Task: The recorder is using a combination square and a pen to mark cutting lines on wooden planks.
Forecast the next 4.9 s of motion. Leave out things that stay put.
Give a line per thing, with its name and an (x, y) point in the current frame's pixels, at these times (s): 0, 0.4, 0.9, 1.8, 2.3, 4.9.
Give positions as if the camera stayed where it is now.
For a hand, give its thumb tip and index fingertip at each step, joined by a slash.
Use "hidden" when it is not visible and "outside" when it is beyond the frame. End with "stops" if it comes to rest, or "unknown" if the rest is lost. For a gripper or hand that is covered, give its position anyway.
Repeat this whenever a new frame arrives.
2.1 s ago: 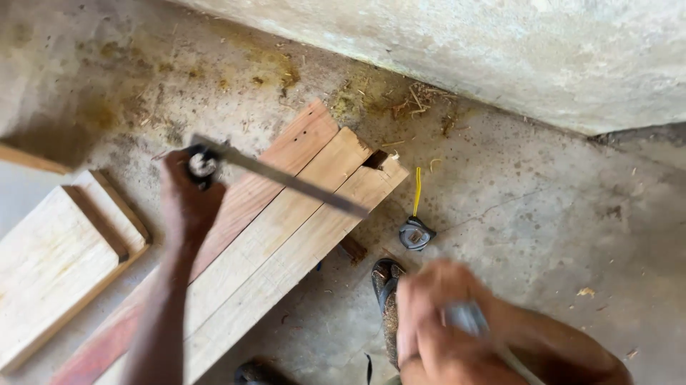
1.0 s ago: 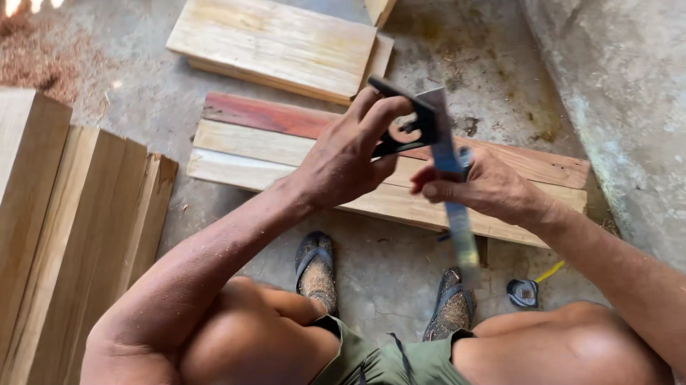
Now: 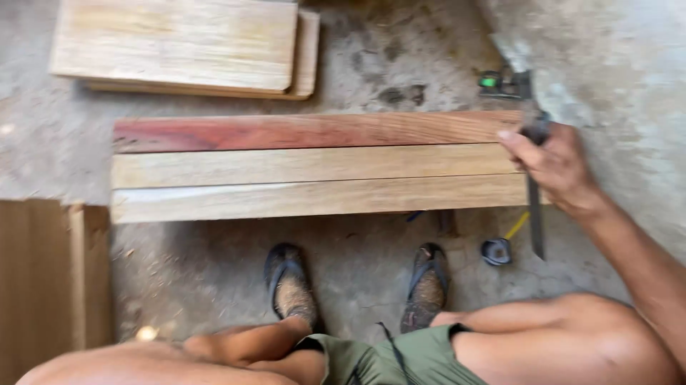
combination square: (531, 134) (496, 95) (554, 157) (545, 183) (553, 159) (531, 129)
blue pen: (538, 128) (506, 111) (557, 159) (550, 161) (560, 139) (545, 108)
pale plank with splintered end: (322, 164) (322, 164) (322, 164) (322, 164) (340, 174) (296, 176)
pale plank with notched end: (327, 198) (327, 198) (314, 213) (331, 205) (339, 199) (339, 199)
left hand: outside/(541, 299) (225, 198)/(239, 177) unknown
right hand: (506, 132)/(512, 147) (497, 117)/(511, 127) (534, 165)/(543, 178) (532, 162)/(537, 174) (538, 142)/(544, 151) (523, 109)/(523, 108)

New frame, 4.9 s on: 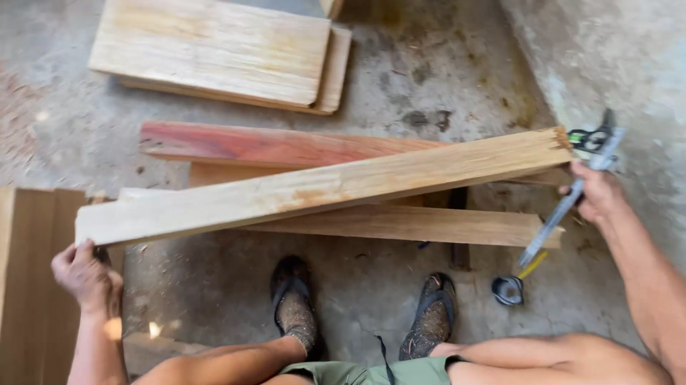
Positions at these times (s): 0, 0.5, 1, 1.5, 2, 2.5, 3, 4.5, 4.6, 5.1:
combination square: (579, 184) (650, 178) (532, 212) (546, 194) (533, 188) (537, 189) (539, 190) (540, 186) (543, 185) (538, 188)
blue pen: (600, 165) outside (547, 245) (558, 263) (553, 275) (548, 279) (545, 280) (570, 156) (571, 160) (561, 224)
pale plank with splintered end: (327, 186) (365, 168) stops
left hand: (83, 237)/(74, 241) (220, 121)/(220, 109) (525, 182)/(530, 165) (532, 152)/(550, 140) (514, 145)/(525, 134) (523, 148)/(539, 138) (531, 149)/(545, 140) (522, 149)/(544, 137) (524, 148)/(547, 137) (516, 145)/(532, 137)
right hand: (575, 161)/(575, 160) (652, 150)/(641, 152) (532, 241)/(516, 232) (544, 255)/(541, 246) (542, 264)/(531, 256) (536, 267)/(529, 258) (535, 267)/(525, 259) (559, 154)/(559, 150) (558, 160)/(558, 156) (546, 230)/(538, 226)

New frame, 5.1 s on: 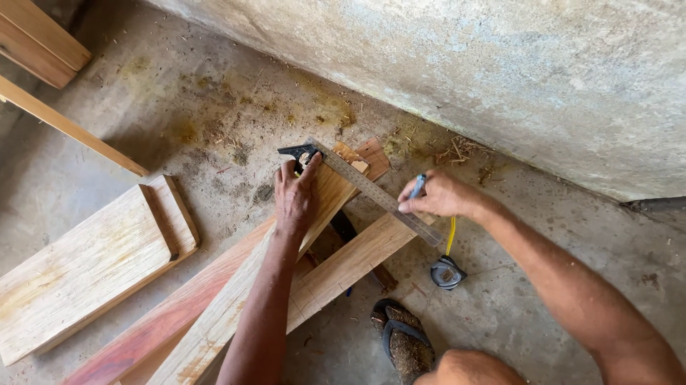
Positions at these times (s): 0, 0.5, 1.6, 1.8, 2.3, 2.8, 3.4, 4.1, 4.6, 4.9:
combination square: (363, 183) (362, 189) (363, 186) (363, 186) (363, 187) (362, 185) (364, 186) (327, 216) stops
blue pen: (417, 188) (427, 207) (432, 209) (432, 209) (435, 189) (353, 150) (419, 180) (399, 225) stops
left hand: (311, 174)/(317, 155) (314, 180)/(319, 161) (313, 178)/(320, 159) (314, 178)/(321, 159) (313, 179)/(320, 159) (310, 182)/(318, 158) (313, 182)/(315, 159) (281, 211)/(286, 191) stops
right hand: (402, 210)/(403, 206) (410, 228)/(409, 217) (413, 228)/(410, 218) (414, 227)/(411, 218) (418, 200)/(415, 193) (338, 157)/(339, 154) (409, 203)/(406, 196) (381, 249)/(379, 240) stops

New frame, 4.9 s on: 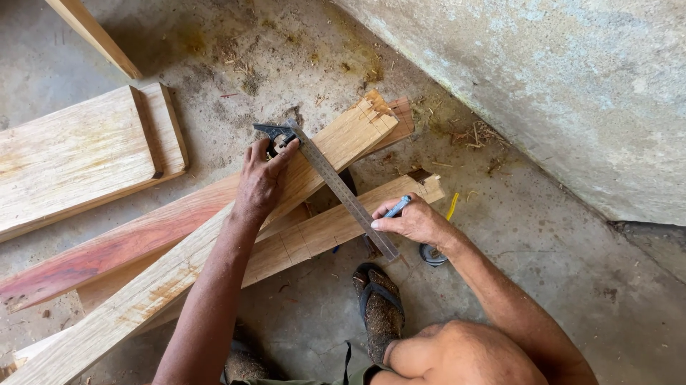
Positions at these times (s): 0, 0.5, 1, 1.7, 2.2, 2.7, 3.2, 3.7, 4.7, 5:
combination square: (332, 180) (334, 179) (336, 178) (238, 245) (204, 344) (221, 309) (265, 248) (302, 217) (324, 100) (356, 72)
blue pen: (397, 209) (390, 173) (355, 156) (325, 272) (280, 380) (285, 349) (338, 279) (371, 244) (380, 159) (410, 149)
pale plank with splintered end: (202, 244) (202, 244) (202, 244) (202, 244) (202, 244) (202, 244) (202, 244) (202, 244) (190, 277) (206, 254)
left hand: (283, 162)/(296, 141) (281, 163)/(296, 141) (283, 164)/(296, 141) (183, 228)/(190, 212) (150, 311)/(155, 288) (178, 274)/(183, 254) (222, 229)/(222, 209) (253, 196)/(253, 177) (250, 268)/(224, 214) (230, 241)/(225, 203)
right hand: (375, 227)/(376, 220) (368, 175)/(367, 171) (336, 165)/(334, 160) (308, 309)/(309, 292) outside (264, 383)/(272, 376) (319, 306)/(324, 303) (351, 267)/(355, 265) (356, 160)/(352, 157) (385, 147)/(380, 141)

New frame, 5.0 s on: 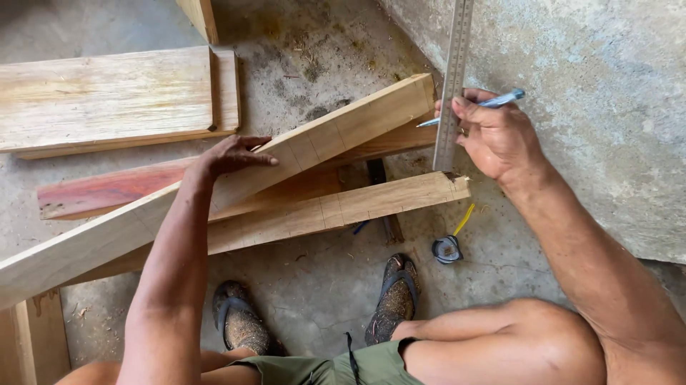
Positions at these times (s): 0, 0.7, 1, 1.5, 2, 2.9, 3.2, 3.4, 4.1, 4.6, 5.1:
combination square: (460, 37) (487, 45) (472, 46) (456, 45) (414, 80) (354, 163) (352, 161) (351, 160) (352, 159) (355, 160) (357, 163)
blue pen: (477, 108) (506, 100) (491, 107) (483, 109) (450, 137) (390, 194) (386, 199) (387, 200) (386, 198) (403, 130) (367, 128)
pale plank with splintered end: (223, 188) (229, 174) (228, 187) (211, 202) (239, 187) stops
left hand: (273, 168)/(270, 140) (269, 155)/(264, 143) (275, 166)/(266, 141) (287, 197)/(272, 155) (289, 172)/(272, 143) (320, 135)/(322, 118) (321, 132)/(322, 117) (320, 133)/(321, 118) (322, 133)/(328, 121) stops
right hand: (459, 101)/(454, 98) (493, 90)/(487, 87) (477, 101)/(469, 96) (468, 106)/(461, 101) (420, 144)/(417, 148) (375, 206)/(376, 204) (374, 211)/(377, 208) (375, 213)/(379, 208) (375, 211)/(380, 211) (382, 131)/(384, 130) (356, 128)/(354, 122)

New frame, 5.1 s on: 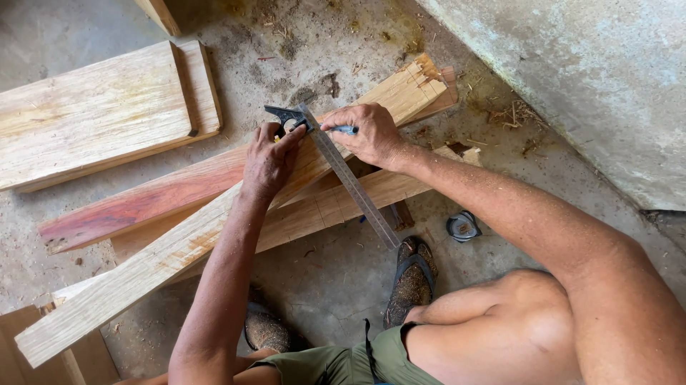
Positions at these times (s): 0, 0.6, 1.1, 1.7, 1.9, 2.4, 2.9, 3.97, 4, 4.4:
combination square: (340, 166) (330, 169) (265, 207) stops
blue pen: (342, 129) (376, 188) (314, 227) (314, 233) stops
left hand: (298, 143)/(303, 128) (287, 145)/(292, 131) (228, 191)/(227, 176) (229, 189)/(231, 175) stops
right hand: (330, 132)/(326, 126) (363, 209)/(366, 205) (300, 250)/(305, 247) (303, 256)/(310, 254) (306, 258)/(312, 256) stops

